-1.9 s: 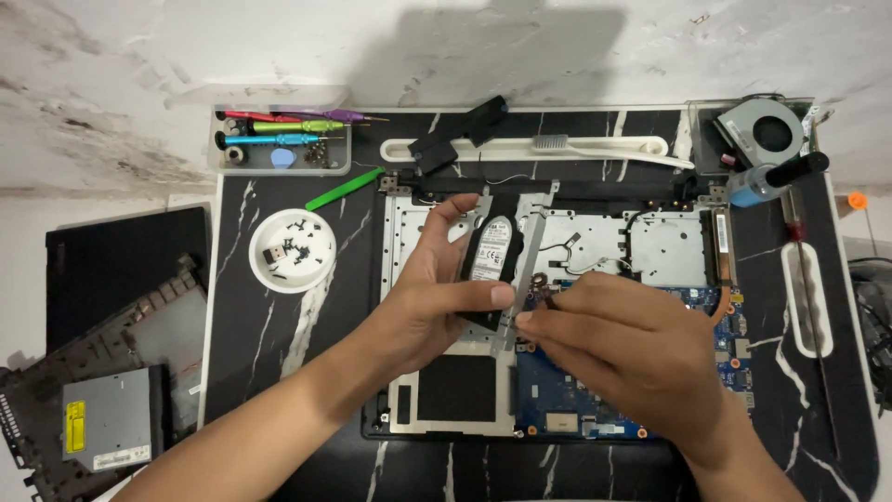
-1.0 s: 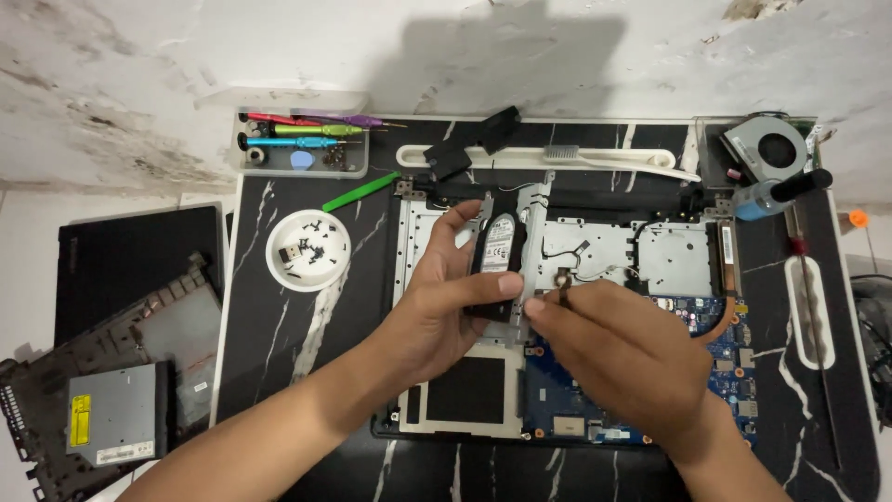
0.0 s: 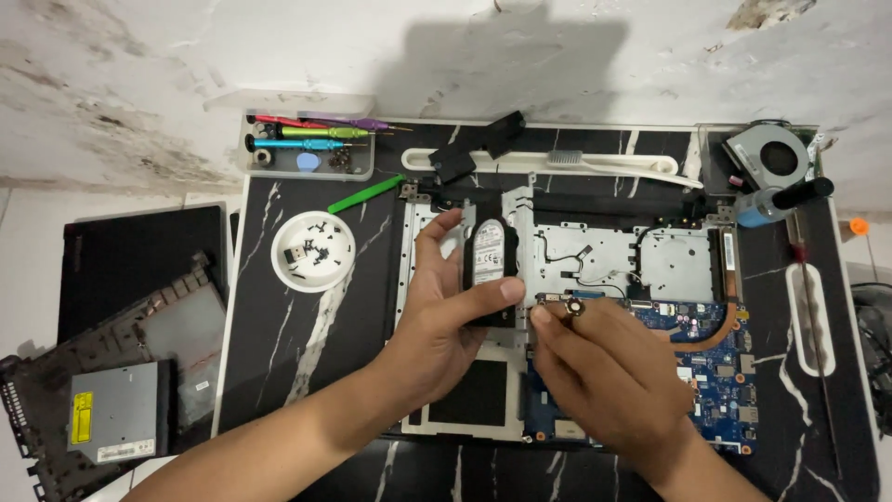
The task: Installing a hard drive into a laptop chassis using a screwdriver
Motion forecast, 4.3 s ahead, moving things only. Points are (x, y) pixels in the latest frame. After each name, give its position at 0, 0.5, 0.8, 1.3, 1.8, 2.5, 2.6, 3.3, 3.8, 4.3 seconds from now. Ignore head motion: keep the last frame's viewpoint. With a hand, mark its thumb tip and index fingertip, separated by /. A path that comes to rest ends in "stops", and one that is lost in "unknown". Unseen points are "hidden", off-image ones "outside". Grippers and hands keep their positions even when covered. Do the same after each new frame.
hard drive in metal caddy: (499, 261) (500, 260) (502, 265) (504, 266) (501, 265) (504, 265) (499, 261) (499, 265) (519, 275) (519, 275)
dark metal precision screwdriver: (573, 310) (566, 297) (568, 301) (627, 275) (648, 323) (635, 327) (633, 333) (644, 324) (664, 325) (661, 333)
left hand: (503, 295)/(466, 212) (490, 296)/(482, 211) (486, 299)/(490, 214) (485, 297)/(492, 216) (492, 295)/(486, 214) (496, 294)/(481, 212) (496, 291)/(472, 209) (498, 298)/(474, 214) (514, 318)/(502, 225) (513, 321)/(497, 225)
right hand: (538, 328)/(541, 325) (533, 344)/(533, 314) (531, 344)/(534, 323) (597, 313)/(585, 304) (615, 332)/(728, 306) (607, 336)/(728, 324) (616, 348)/(704, 337) (629, 333)/(736, 303) (630, 336)/(743, 278) (639, 341)/(703, 288)

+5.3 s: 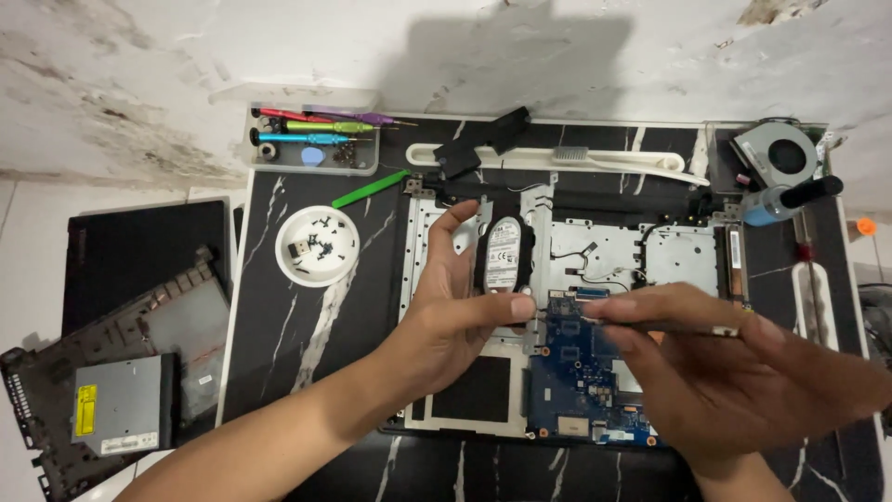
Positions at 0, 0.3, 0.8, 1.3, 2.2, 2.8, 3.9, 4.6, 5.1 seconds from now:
hard drive in metal caddy: (511, 264) (509, 261) (516, 264) (521, 272) (508, 264) (513, 264) (506, 263) (493, 254) (502, 261)
dark metal precision screwdriver: (658, 326) (658, 326) (660, 333) (670, 331) (656, 336) (670, 339) (670, 340) (652, 329) (659, 339)
left hand: (514, 313)/(481, 204) (517, 314)/(477, 203) (513, 314)/(495, 209) (520, 321)/(501, 216) (515, 314)/(479, 204) (520, 321)/(482, 203) (522, 318)/(474, 199) (506, 303)/(463, 193) (514, 311)/(468, 199)
right hand: (629, 354)/(740, 322) (626, 339)/(705, 280) (623, 330)/(636, 307) (639, 351)/(766, 310) (616, 356)/(669, 306) (611, 347)/(730, 322) (632, 358)/(666, 315) (609, 317)/(733, 351) (607, 336)/(732, 363)

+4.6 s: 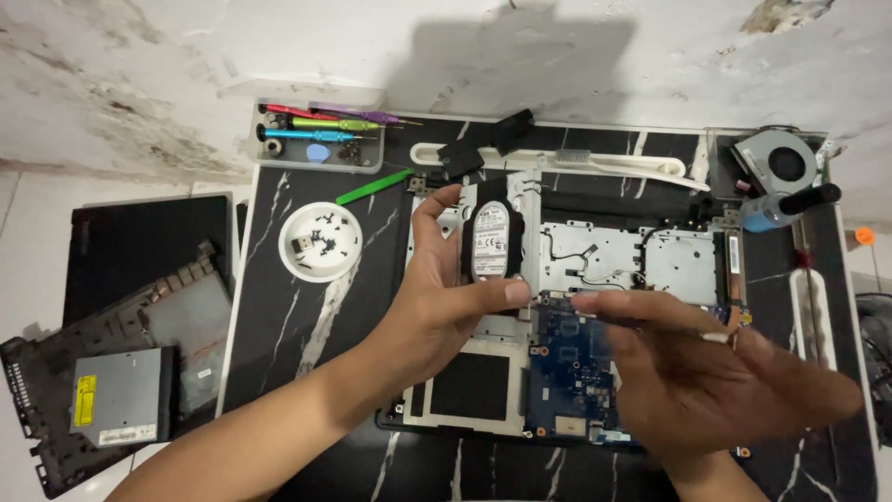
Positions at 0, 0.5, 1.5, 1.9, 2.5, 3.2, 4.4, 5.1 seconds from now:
hard drive in metal caddy: (498, 251) (507, 257) (512, 258) (514, 263) (490, 295) (550, 298) (567, 360) (579, 270)
dark metal precision screwdriver: (655, 326) (661, 336) (658, 334) (684, 331) (732, 287) (643, 243) (704, 300) (677, 269)
left hand: (510, 299)/(470, 189) (518, 306)/(475, 196) (516, 308)/(485, 202) (506, 296)/(490, 199) (436, 277)/(562, 282) (544, 315)/(581, 241) (467, 364)/(590, 311) (516, 306)/(544, 255)
right hand: (612, 315)/(735, 347) (609, 333)/(734, 359) (606, 332)/(729, 338) (626, 346)/(697, 299) (770, 256)/(804, 229) (585, 320)/(609, 289) (605, 367)/(635, 333) (628, 294)/(650, 252)

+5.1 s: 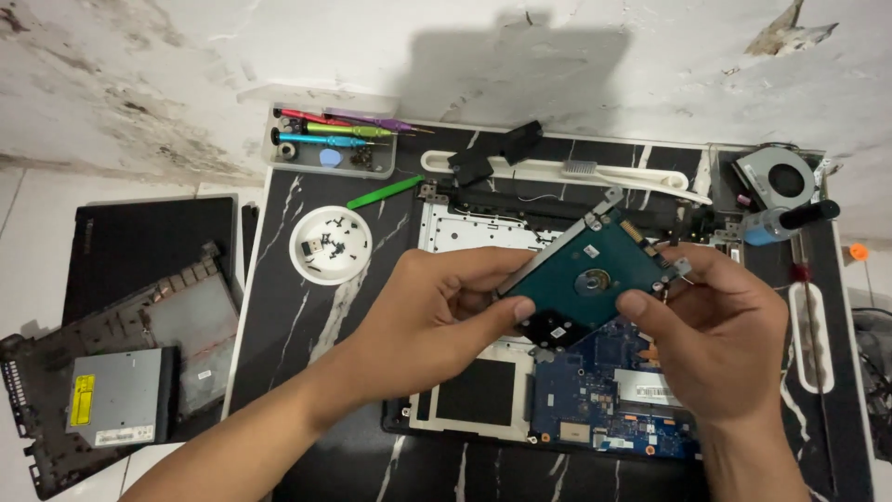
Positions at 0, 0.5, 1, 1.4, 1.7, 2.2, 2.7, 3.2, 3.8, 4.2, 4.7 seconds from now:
hard drive in metal caddy: (585, 279) (567, 298) (502, 371) (477, 393) (478, 400) (479, 403) (479, 399) (482, 400) stops
dark metal precision screwdriver: (679, 279) (663, 262) (660, 268) (813, 299) (818, 306) (810, 308) (811, 310) (807, 311) (805, 310) (802, 312) (798, 320)
left hand: (526, 313)/(553, 263) (501, 342)/(546, 287) (492, 439)/(517, 331) (459, 444)/(490, 355) (463, 452)/(490, 366) (475, 457)/(496, 379) (479, 451)/(499, 396) (483, 450)/(499, 397) (479, 451)/(499, 407) (482, 451)/(499, 405) (476, 449)/(498, 389)
right hand: (631, 303)/(652, 262) (616, 324)/(640, 283) (633, 364)/(621, 302) (817, 322)/(835, 282) (820, 328)/(862, 283) (810, 326)/(853, 286) (812, 327)/(858, 289) (809, 328)/(853, 287) (811, 326)/(853, 287) (805, 328)/(851, 289) (797, 335)/(804, 303)

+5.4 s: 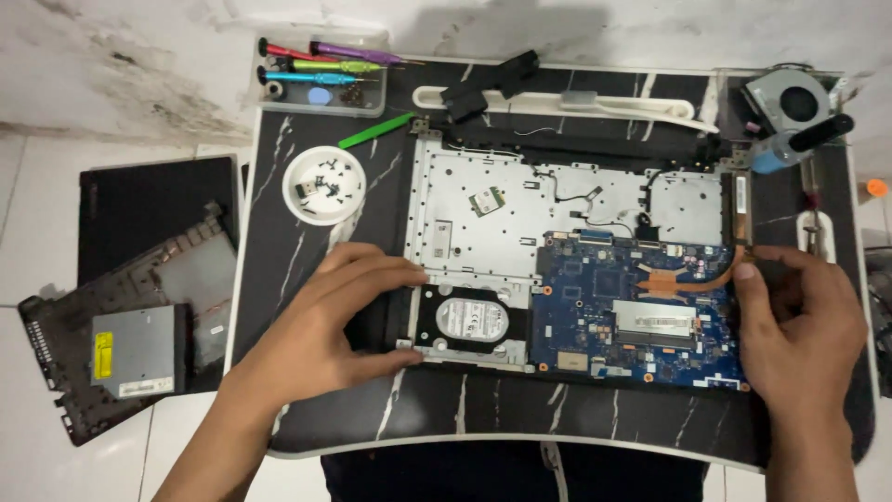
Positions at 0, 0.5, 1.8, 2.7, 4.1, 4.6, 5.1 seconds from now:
left hand: (411, 365)/(423, 281) (409, 367)/(419, 278) (418, 370)/(427, 282) (397, 375)/(414, 279) (389, 370)/(404, 280) (417, 378)/(425, 275) (463, 369)/(477, 283)

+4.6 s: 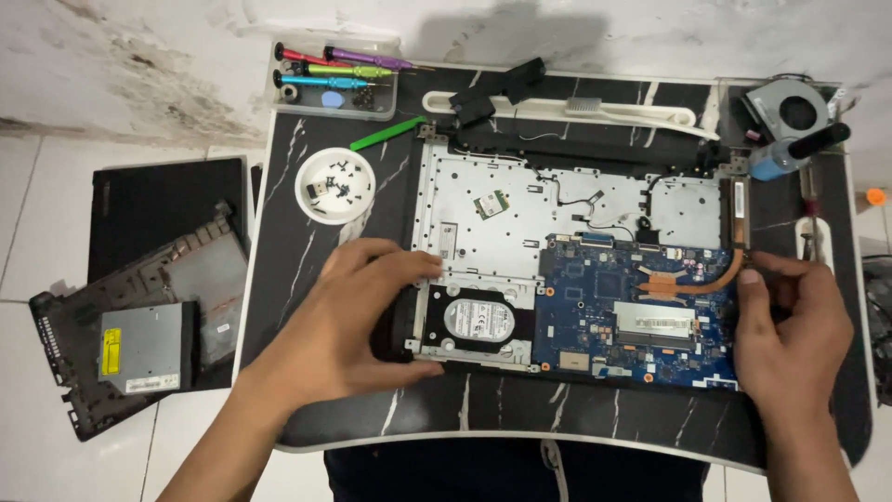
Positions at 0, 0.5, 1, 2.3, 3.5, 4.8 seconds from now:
dark metal precision screwdriver: hidden hidden hidden hidden (768, 239) (681, 258)
left hand: (428, 373)/(437, 270) (473, 364)/(488, 280) (457, 340)/(445, 269) (299, 174)/(305, 161) (563, 249)/(556, 233) (561, 244)/(551, 220)
right hand: (756, 281)/(767, 267) (759, 278)/(768, 268) (769, 277)/(778, 266) (771, 272)/(766, 259) (757, 248)/(888, 187) (649, 266)/(699, 243)

